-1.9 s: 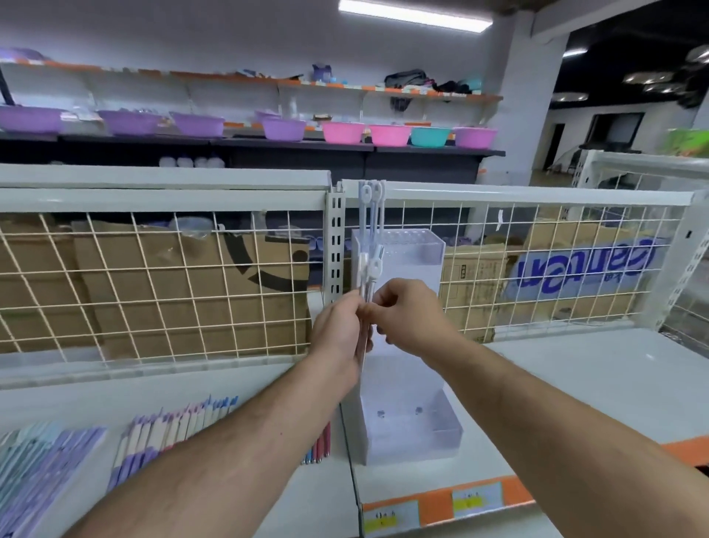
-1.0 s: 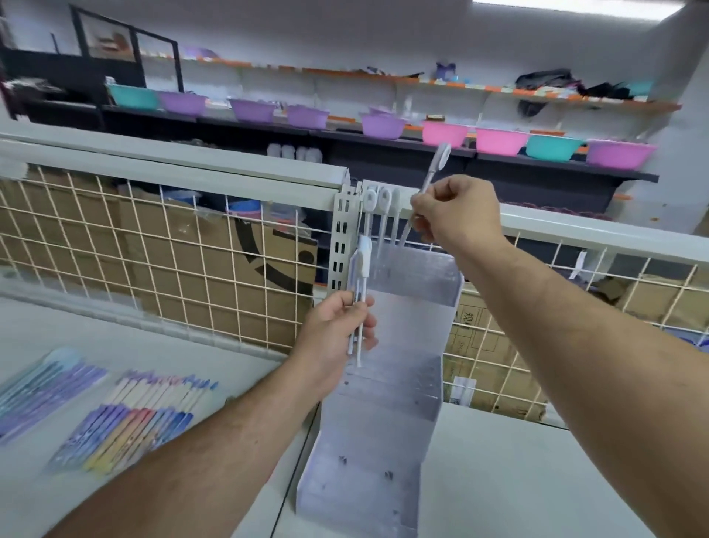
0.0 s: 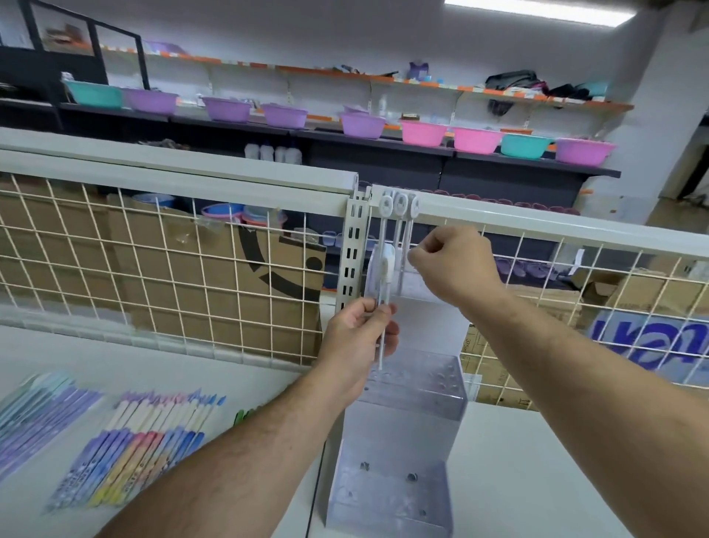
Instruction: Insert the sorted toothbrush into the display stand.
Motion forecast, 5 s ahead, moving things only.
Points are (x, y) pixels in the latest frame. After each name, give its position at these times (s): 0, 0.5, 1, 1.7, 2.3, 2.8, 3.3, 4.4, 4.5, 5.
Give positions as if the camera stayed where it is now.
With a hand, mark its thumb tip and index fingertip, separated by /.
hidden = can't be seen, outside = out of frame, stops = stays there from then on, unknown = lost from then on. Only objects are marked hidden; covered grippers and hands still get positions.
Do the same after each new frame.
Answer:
white toothbrush: (384, 302) (406, 285) (439, 211) (435, 206) (418, 236) stops
pale blue-white toothbrush: (378, 298) (384, 296) (384, 297) (380, 298) (381, 298) (412, 285) (461, 204) (434, 242) stops
left hand: (385, 308)/(393, 310) (392, 308)/(403, 307) (386, 306)/(400, 305) (382, 304)/(401, 302) (382, 303)/(401, 303) (415, 296)/(425, 305) (403, 348)/(397, 331) (402, 355)/(394, 332) (401, 354)/(393, 330) (330, 421)/(327, 390)
right hand: (417, 252)/(419, 263) (407, 263)/(417, 276) (449, 186)/(449, 197) (439, 183)/(440, 191) (422, 230)/(423, 239) (408, 290)/(419, 302) (463, 192)/(460, 203) (446, 265)/(447, 262) (441, 289)/(445, 281) (348, 419)/(356, 383)

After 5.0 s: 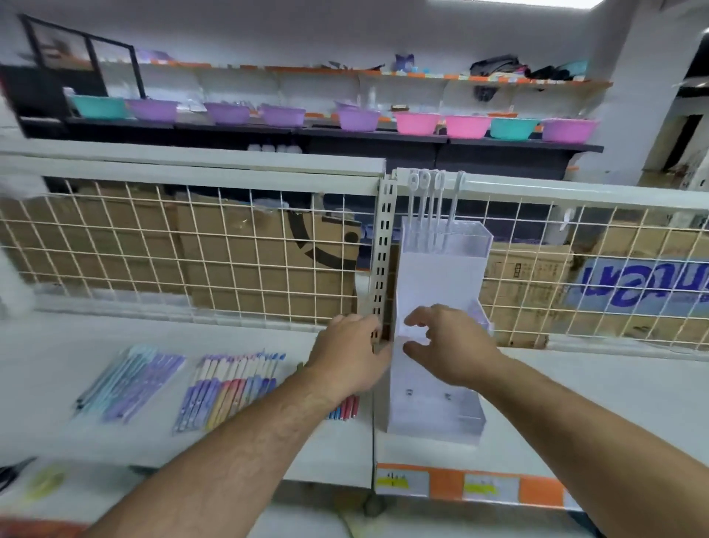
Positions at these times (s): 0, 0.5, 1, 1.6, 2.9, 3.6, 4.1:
pale gray-green toothbrush: hidden hidden hidden (102, 384) (90, 366) (225, 370) (405, 391)
pale blue toothbrush: hidden hidden hidden hidden (89, 368) (222, 373) (396, 399)
pale blue toothbrush: hidden hidden hidden hidden (86, 371) (218, 374) (392, 400)
left hand: (391, 342)/(383, 325) (299, 423)/(291, 397) (126, 406)/(128, 395) (102, 379)/(93, 376) (82, 372)/(87, 378) (225, 368)/(233, 381) (401, 387)/(418, 412)
right hand: (403, 340)/(404, 318) (316, 433)/(321, 399) (149, 408)/(162, 390) (136, 364)/(141, 357) (133, 374)/(144, 368) (231, 359)/(225, 376) (403, 380)/(414, 393)

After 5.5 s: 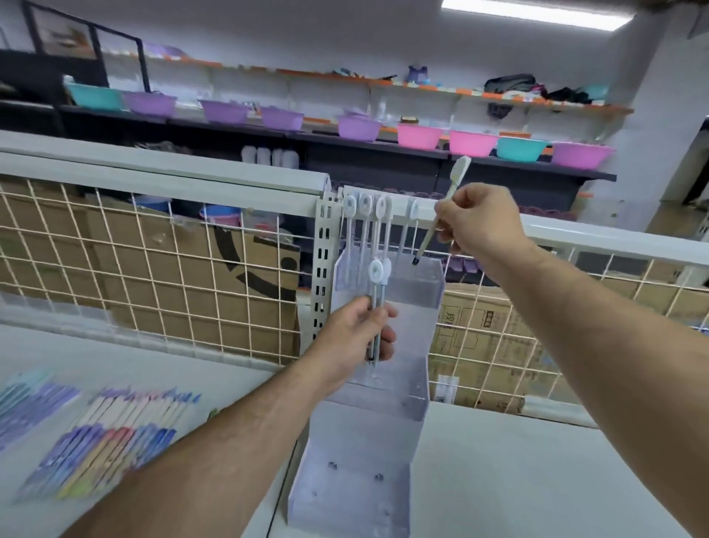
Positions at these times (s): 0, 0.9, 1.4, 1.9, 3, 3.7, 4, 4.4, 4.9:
pale gray-green toothbrush: (439, 213) (409, 242) stops
pale blue toothbrush: (381, 308) (381, 306) (387, 302) (449, 215) (424, 244) stops
pale blue toothbrush: (373, 310) (374, 308) (375, 309) (375, 305) (380, 304) (414, 273) (469, 214) (451, 227) (439, 246)
left hand: (381, 309)/(396, 316) (380, 316)/(396, 322) (386, 315)/(401, 320) (383, 312)/(400, 314) (384, 317)/(403, 315) (401, 343)/(408, 326) (414, 374)/(414, 356) (406, 379)/(406, 362) (405, 382)/(409, 361)
right hand: (441, 200)/(441, 213) (407, 240)/(416, 256) (385, 287)/(404, 299) (457, 190)/(457, 202) (409, 274)/(415, 285) (424, 248)/(424, 253) (480, 191)/(479, 194) (455, 208)/(459, 212) (439, 235)/(442, 241)

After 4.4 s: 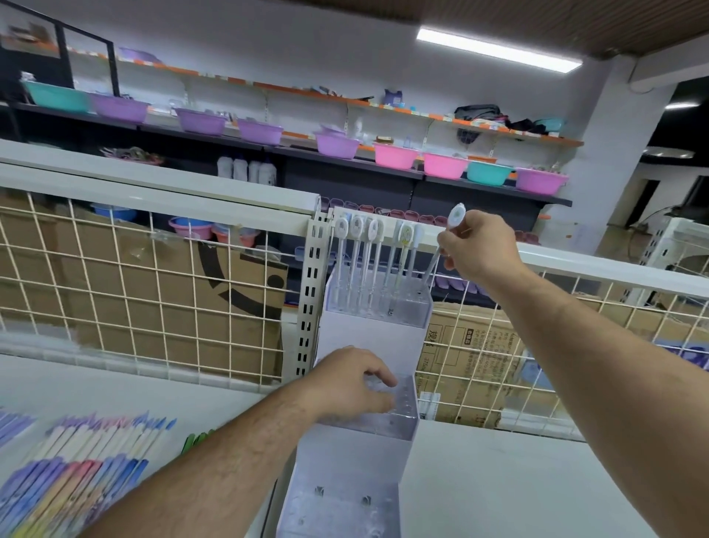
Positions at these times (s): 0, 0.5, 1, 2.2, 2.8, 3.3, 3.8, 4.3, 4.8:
pale blue toothbrush: (440, 251) (428, 269) (420, 273) hidden hidden hidden hidden hidden hidden
left hand: (397, 399)/(396, 382) (397, 402)/(399, 381) (398, 403)/(398, 378) (74, 501)/(94, 449) outside outside outside outside outside
right hand: (442, 232)/(446, 236) (427, 257)/(430, 264) (440, 312)/(444, 309) (96, 497)/(130, 442) outside outside outside outside outside

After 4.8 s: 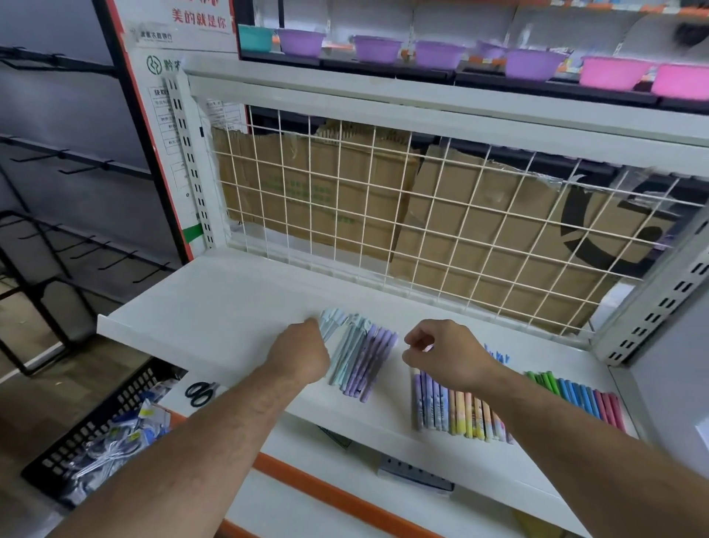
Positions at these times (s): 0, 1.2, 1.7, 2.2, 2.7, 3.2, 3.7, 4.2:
light blue toothbrush: (321, 338) (683, 365) outside outside outside outside outside outside
mint toothbrush: (325, 339) (698, 370) outside outside outside outside outside outside
mint toothbrush: (318, 337) (671, 364) outside outside outside outside outside outside
left hand: (315, 346)/(313, 338) (687, 382)/(686, 398) outside outside outside outside outside outside
right hand: (406, 351)/(406, 340) (687, 370)/(696, 384) outside outside outside outside outside outside

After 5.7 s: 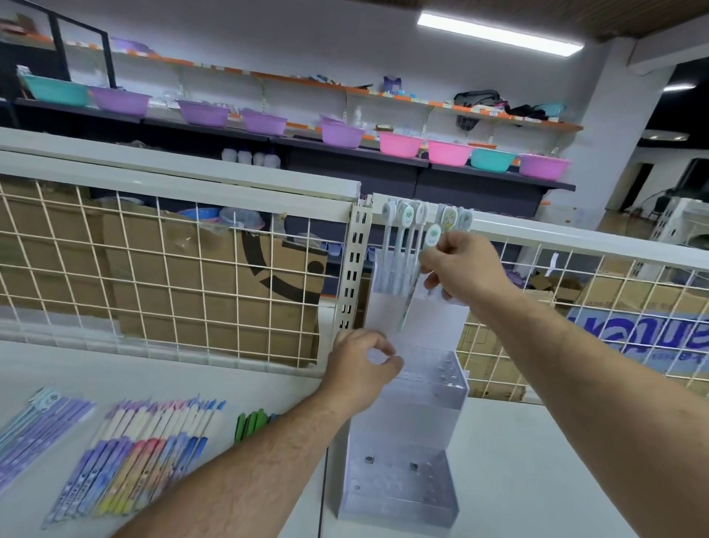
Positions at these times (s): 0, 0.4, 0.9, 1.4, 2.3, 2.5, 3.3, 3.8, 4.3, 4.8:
mint toothbrush: (418, 277) (438, 224) (421, 242) (417, 241) (410, 246) (410, 246) (410, 246) hidden hidden hidden
left hand: (401, 357)/(396, 350) (395, 357)/(397, 354) (395, 356)/(396, 353) (393, 356)/(397, 354) (392, 357)/(397, 354) (392, 357)/(396, 353) (353, 387)/(358, 355) (140, 428)/(154, 403) outside/(11, 419) outside
right hand: (427, 255)/(428, 262) (457, 204)/(453, 209) (426, 218)/(427, 221) (420, 217)/(421, 222) (428, 255)/(422, 258) (433, 279)/(426, 280) (390, 355)/(393, 330) (171, 421)/(191, 389) (66, 432)/(83, 410) (60, 412)/(74, 398)

